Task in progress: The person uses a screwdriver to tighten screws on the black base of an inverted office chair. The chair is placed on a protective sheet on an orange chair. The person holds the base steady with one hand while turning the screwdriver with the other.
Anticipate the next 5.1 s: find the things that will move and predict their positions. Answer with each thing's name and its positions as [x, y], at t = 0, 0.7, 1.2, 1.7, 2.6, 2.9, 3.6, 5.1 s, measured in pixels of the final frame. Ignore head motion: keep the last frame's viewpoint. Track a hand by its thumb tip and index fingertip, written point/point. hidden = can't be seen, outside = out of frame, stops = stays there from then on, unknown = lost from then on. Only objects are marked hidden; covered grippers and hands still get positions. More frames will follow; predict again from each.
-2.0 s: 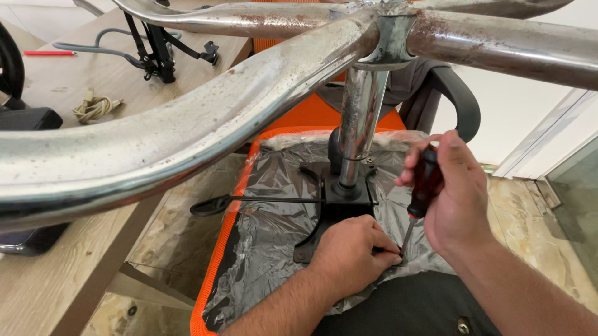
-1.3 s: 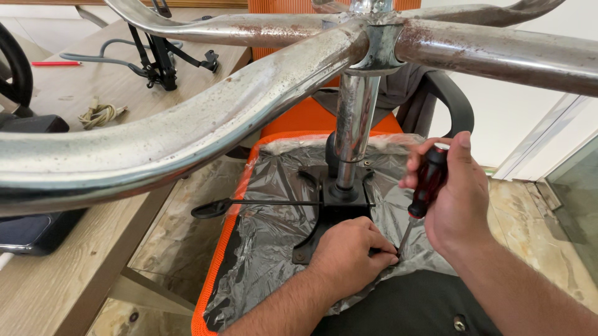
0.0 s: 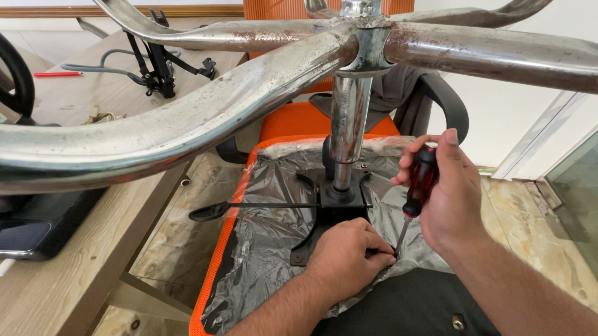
left hand: [392, 263]/[388, 255] [392, 264]/[388, 256] [356, 238]/[351, 224] [323, 236]/[315, 225] [320, 233]/[311, 221] [322, 231]/[311, 221] [320, 232]/[311, 223] [317, 230]/[310, 229]
right hand: [456, 135]/[417, 155] [458, 132]/[415, 151] [443, 137]/[425, 149] [442, 136]/[404, 155] [438, 143]/[418, 154] [432, 146]/[415, 153] [452, 140]/[420, 154] [438, 133]/[412, 149]

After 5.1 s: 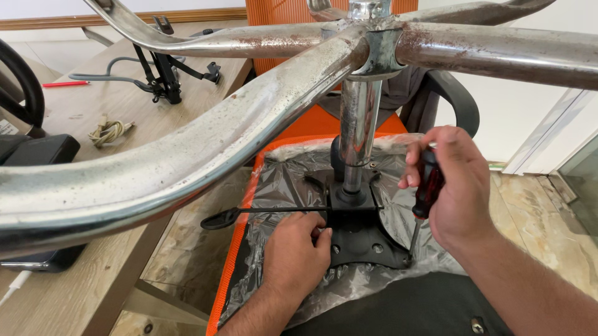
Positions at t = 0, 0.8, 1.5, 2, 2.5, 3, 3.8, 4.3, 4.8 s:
right hand: [451, 129]/[424, 147] [456, 128]/[421, 150] [459, 130]/[425, 146] [448, 134]/[431, 143] [456, 130]/[422, 148] [442, 130]/[426, 144] [465, 129]/[431, 149] [452, 130]/[436, 137] [456, 132]/[428, 144]

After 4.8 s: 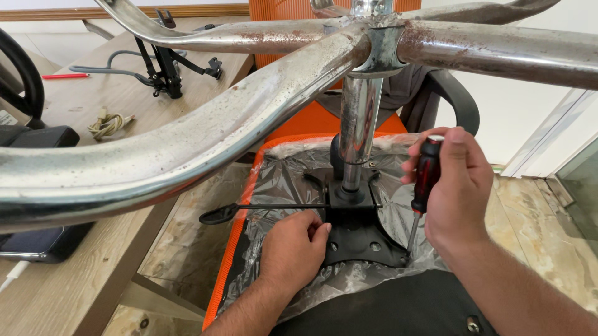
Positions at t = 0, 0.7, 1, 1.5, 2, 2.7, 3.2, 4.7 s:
right hand: [455, 133]/[427, 144] [460, 132]/[432, 142] [451, 130]/[428, 142] [454, 133]/[429, 148] [459, 127]/[439, 141] [443, 120]/[432, 140] [458, 121]/[441, 138] [451, 126]/[424, 145]

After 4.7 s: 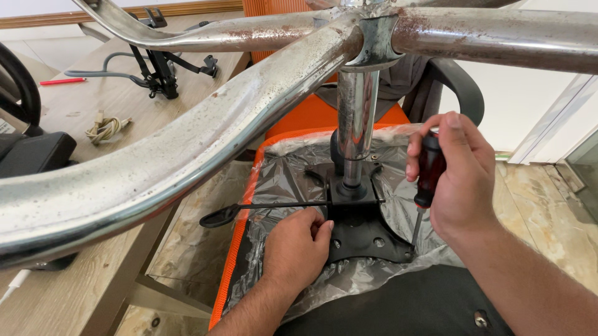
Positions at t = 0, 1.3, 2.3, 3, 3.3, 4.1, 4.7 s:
right hand: [453, 117]/[425, 137] [451, 120]/[436, 132] [473, 113]/[438, 136] [458, 113]/[427, 134] [445, 119]/[424, 131] [455, 122]/[424, 137] [427, 124]/[419, 134]

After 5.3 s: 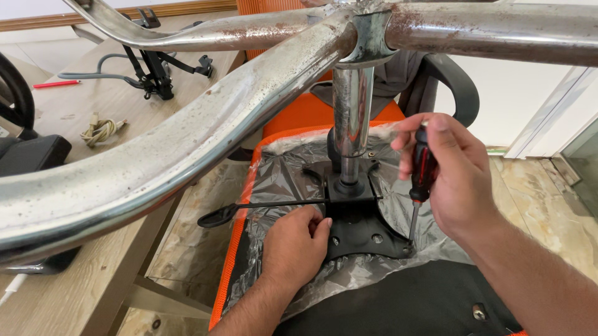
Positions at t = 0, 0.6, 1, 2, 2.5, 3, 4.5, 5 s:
red and black screwdriver: [420, 182] [423, 183] [428, 174] [429, 179] [426, 182] [436, 179] [431, 182] [427, 181]
right hand: [438, 121]/[407, 132] [425, 127]/[405, 133] [421, 178]/[400, 185] [413, 212]/[405, 220] [413, 219]/[408, 223] [420, 213]/[407, 223] [409, 217]/[409, 219] [408, 215]/[405, 218]

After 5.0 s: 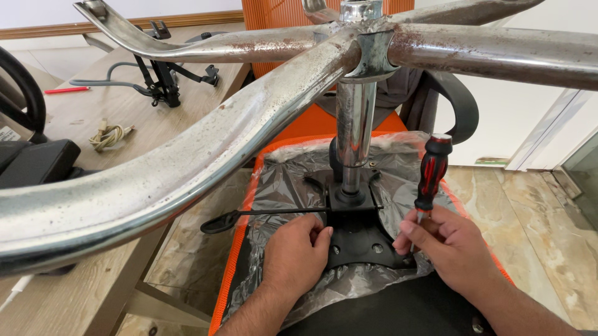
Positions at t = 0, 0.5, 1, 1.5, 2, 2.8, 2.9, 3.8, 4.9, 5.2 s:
red and black screwdriver: [427, 191] [415, 191] [419, 190] [408, 190] [424, 191] [413, 192] [415, 193] [411, 190] [423, 193] [421, 193]

